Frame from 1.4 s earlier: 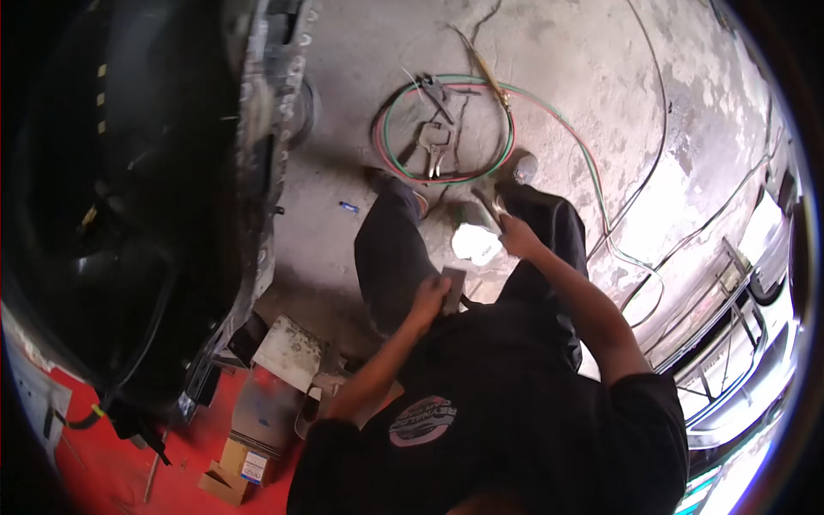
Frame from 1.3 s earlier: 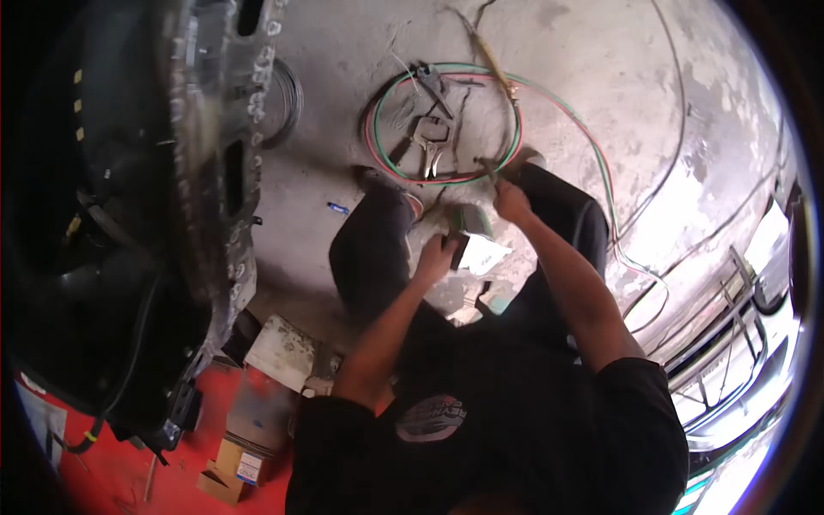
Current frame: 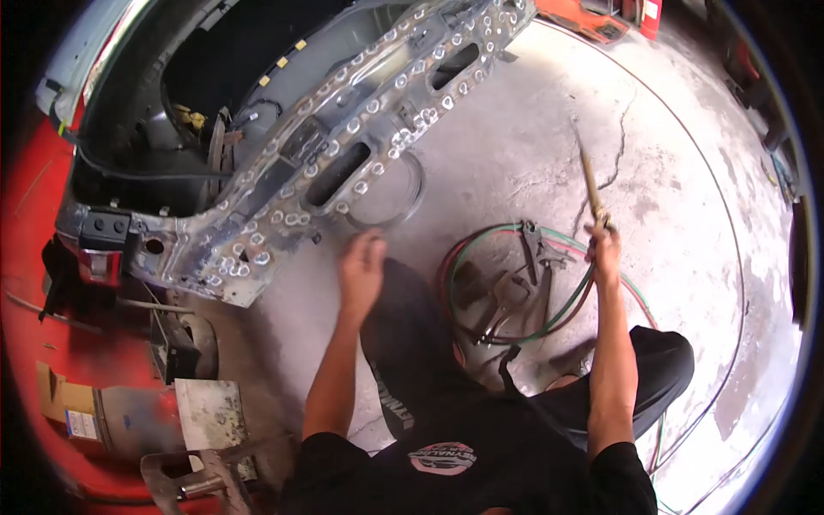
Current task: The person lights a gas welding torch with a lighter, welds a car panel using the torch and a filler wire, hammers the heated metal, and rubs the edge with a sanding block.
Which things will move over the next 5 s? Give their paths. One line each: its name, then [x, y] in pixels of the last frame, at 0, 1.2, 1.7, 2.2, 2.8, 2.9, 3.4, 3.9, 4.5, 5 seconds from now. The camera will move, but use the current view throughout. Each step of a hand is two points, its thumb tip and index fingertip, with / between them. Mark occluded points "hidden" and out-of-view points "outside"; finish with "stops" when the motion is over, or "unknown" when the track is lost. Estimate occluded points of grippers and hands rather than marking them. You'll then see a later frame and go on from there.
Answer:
brass gas welding torch: [591, 187] [515, 134] [555, 142] [549, 225] [532, 230] [525, 232] [527, 248] stops
blue lighter: hidden hidden [365, 286] [554, 324] [454, 216] [416, 200] [397, 164] [404, 162] [415, 162] [406, 159]
left hand: [381, 246]/[378, 237] [387, 320]/[384, 318] [367, 299]/[358, 283] [549, 309]/[550, 308] [452, 215]/[466, 222] [416, 182]/[424, 187] [389, 153]/[398, 134] [389, 146]/[407, 137] [397, 147]/[417, 134] [392, 145]/[415, 156]
right hand: [592, 226]/[596, 224] [590, 191]/[589, 184] [562, 228]/[571, 179] [555, 326]/[573, 265] [555, 331]/[563, 263] [561, 341]/[560, 271] [566, 344]/[560, 279] stops

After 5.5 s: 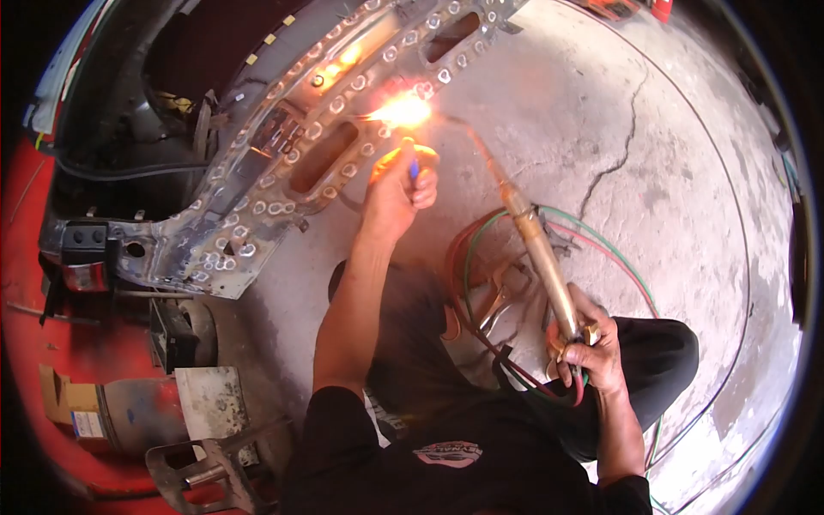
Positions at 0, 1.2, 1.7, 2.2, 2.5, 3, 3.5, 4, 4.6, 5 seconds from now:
brass gas welding torch: [534, 245] [638, 199] [663, 223] [644, 218] [610, 190] [511, 131] [455, 145] [424, 133] [411, 133] [412, 131]
blue lighter: [413, 167] hidden hidden hidden hidden hidden [487, 235] stops
thin filler wire: hidden [521, 213] [540, 191] [448, 149] [364, 117] [330, 114] [327, 116] [336, 103] [327, 105] [333, 97]
left hand: [413, 149]/[428, 162] [515, 251]/[515, 235] [538, 204]/[538, 200] [434, 211]/[443, 193] [352, 173]/[355, 160] [330, 158]/[330, 148] [336, 156]/[327, 144] [340, 148]/[336, 139] [338, 146]/[329, 137] [345, 138]/[337, 129]
right hand: [567, 352]/[566, 284] [647, 266]/[633, 275] [671, 290]/[651, 260] [653, 330]/[639, 262] [626, 334]/[611, 243] [555, 258]/[529, 171] [492, 249]/[476, 192] [441, 235]/[444, 174] [432, 231]/[431, 175] [433, 230]/[433, 172]

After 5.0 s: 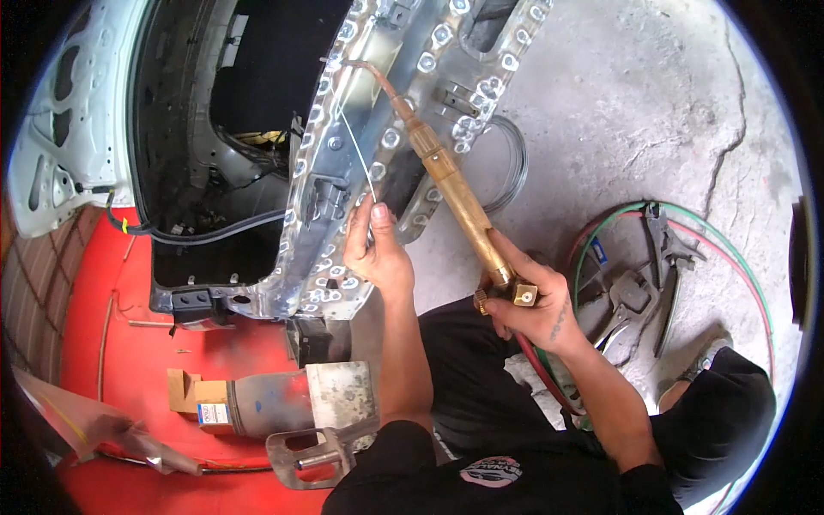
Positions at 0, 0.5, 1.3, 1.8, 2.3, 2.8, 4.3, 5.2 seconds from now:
thin filler wire: [359, 154] [363, 150] [365, 150] [366, 145] [369, 142] stops
right hand: [489, 309]/[486, 234] [506, 301]/[501, 228] [493, 301]/[490, 232] stops

